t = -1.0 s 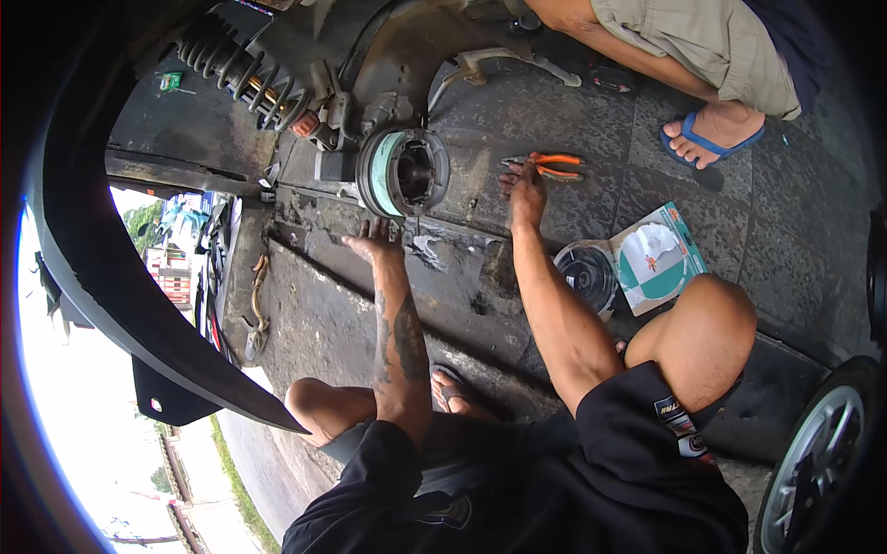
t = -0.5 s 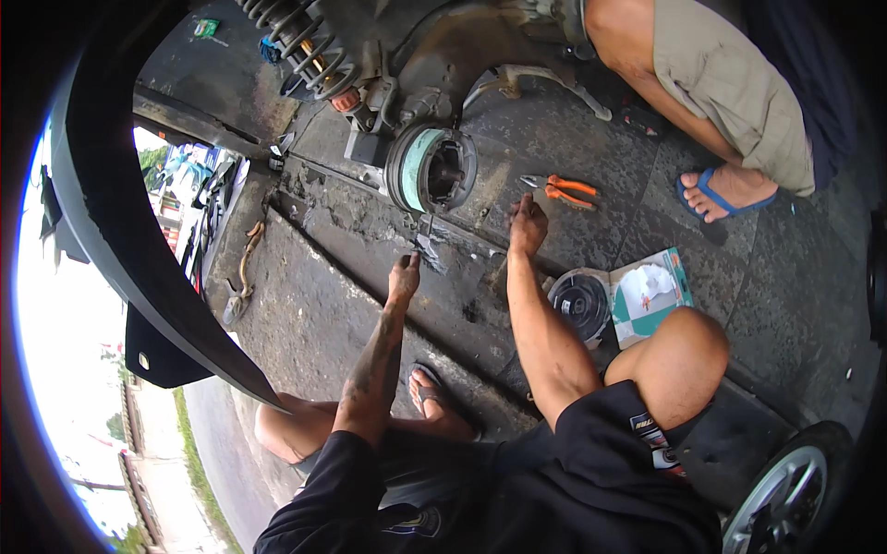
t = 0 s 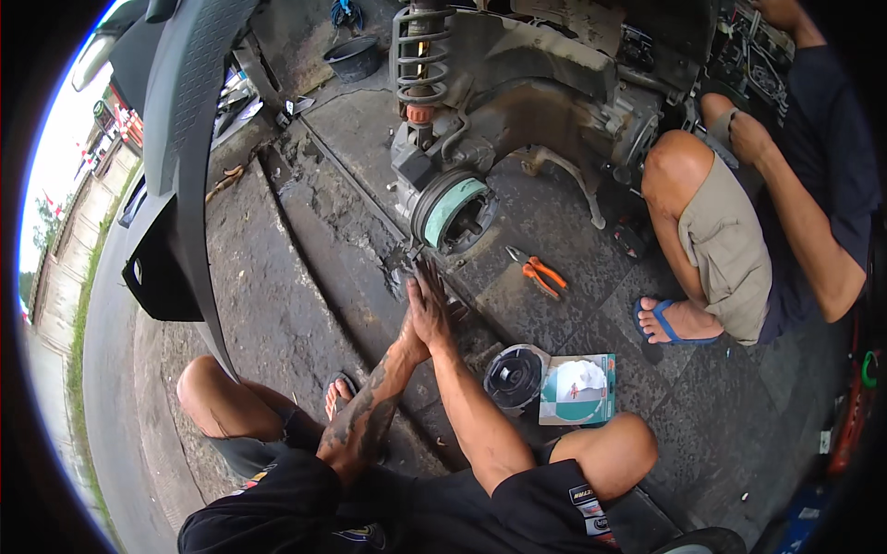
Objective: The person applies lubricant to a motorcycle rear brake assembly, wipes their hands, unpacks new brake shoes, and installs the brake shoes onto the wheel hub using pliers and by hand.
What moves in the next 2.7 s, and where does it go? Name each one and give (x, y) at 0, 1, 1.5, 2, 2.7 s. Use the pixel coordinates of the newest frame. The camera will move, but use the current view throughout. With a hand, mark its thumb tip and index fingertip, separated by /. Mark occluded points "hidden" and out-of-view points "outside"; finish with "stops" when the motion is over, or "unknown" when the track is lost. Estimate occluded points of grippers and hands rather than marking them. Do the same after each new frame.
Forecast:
clear plastic blister pack with teal and white card: (549, 385) (546, 384) (540, 376) (519, 386) (554, 382)
left hand: (410, 285)/(438, 277) (510, 357)/(497, 334) (499, 357)/(490, 350) (491, 341)/(487, 339) (455, 259)/(449, 257)
right hand: (412, 280)/(418, 261) (583, 387)/(615, 364) (576, 387)/(622, 372) (571, 372)/(572, 352) (586, 412)/(586, 422)

